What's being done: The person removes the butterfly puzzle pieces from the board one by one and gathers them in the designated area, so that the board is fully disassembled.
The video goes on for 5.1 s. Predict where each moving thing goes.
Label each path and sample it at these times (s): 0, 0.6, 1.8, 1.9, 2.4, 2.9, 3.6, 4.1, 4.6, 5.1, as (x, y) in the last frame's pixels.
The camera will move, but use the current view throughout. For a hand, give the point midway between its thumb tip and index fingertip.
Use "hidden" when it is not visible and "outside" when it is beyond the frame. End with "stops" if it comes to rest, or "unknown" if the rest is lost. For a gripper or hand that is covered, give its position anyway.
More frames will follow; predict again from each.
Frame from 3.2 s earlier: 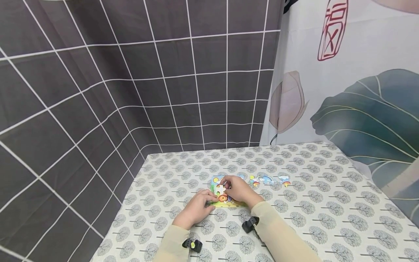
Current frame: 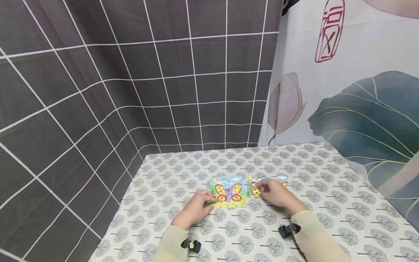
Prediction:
right hand: (261, 192) (263, 193) (251, 191) (248, 191) (235, 193) (233, 191) (233, 191) (233, 190) (235, 188) (236, 188)

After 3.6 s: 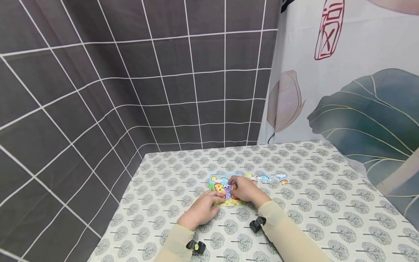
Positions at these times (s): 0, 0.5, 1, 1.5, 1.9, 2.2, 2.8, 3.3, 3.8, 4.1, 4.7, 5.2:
purple butterfly head puzzle piece: (227, 188) (227, 187) (227, 186) (227, 186) (228, 186) (229, 185) (233, 185) (243, 185) (254, 184) (260, 186) (271, 187) (270, 190)
right hand: (232, 189) (232, 189) (234, 187) (235, 186) (235, 186) (236, 186) (241, 184) (250, 184) (262, 186) (267, 187) (278, 188) (278, 191)

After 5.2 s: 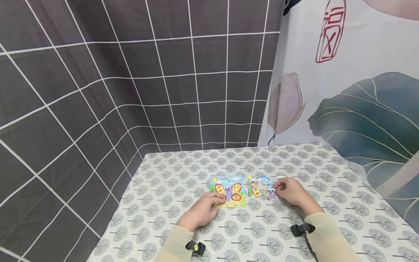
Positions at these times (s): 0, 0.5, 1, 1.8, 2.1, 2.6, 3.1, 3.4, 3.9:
left hand: (225, 206) (225, 206) (225, 206) (231, 207) (235, 209) stops
right hand: (278, 193) (278, 192) (278, 191) (258, 189) (247, 190) (242, 190) stops

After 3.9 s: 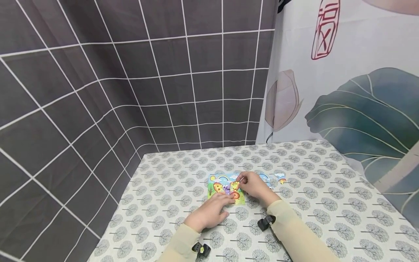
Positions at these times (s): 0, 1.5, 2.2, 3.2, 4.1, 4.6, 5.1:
yellow spotted wing puzzle piece: (235, 186) (237, 184) (247, 183) (268, 184) (281, 185) (284, 187) (284, 188)
right hand: (242, 185) (244, 182) (254, 182) (275, 183) (288, 184) (293, 187) (293, 187)

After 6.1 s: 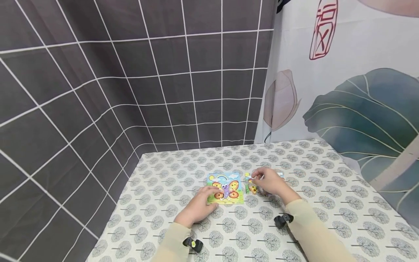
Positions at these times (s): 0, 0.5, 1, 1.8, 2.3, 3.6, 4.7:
green corner puzzle piece: (213, 199) (213, 199) (212, 197) (213, 195) (213, 194) (232, 191) (251, 199)
left hand: (222, 199) (214, 196) stops
right hand: (256, 181) (228, 189) (218, 196) (220, 196) (220, 194) (237, 192) (258, 200)

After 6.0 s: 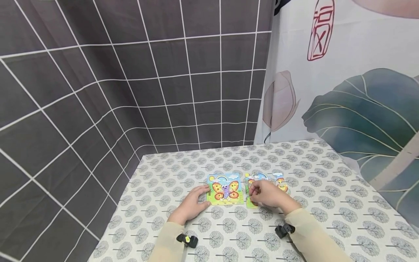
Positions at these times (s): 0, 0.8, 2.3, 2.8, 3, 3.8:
right hand: (254, 199) (231, 196) (229, 199) (231, 198) stops

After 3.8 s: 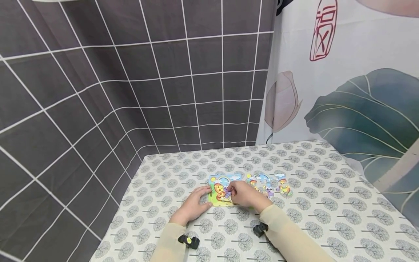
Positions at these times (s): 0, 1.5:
butterfly tail puzzle piece with yellow edge: (225, 196) (245, 196)
right hand: (233, 197) (254, 195)

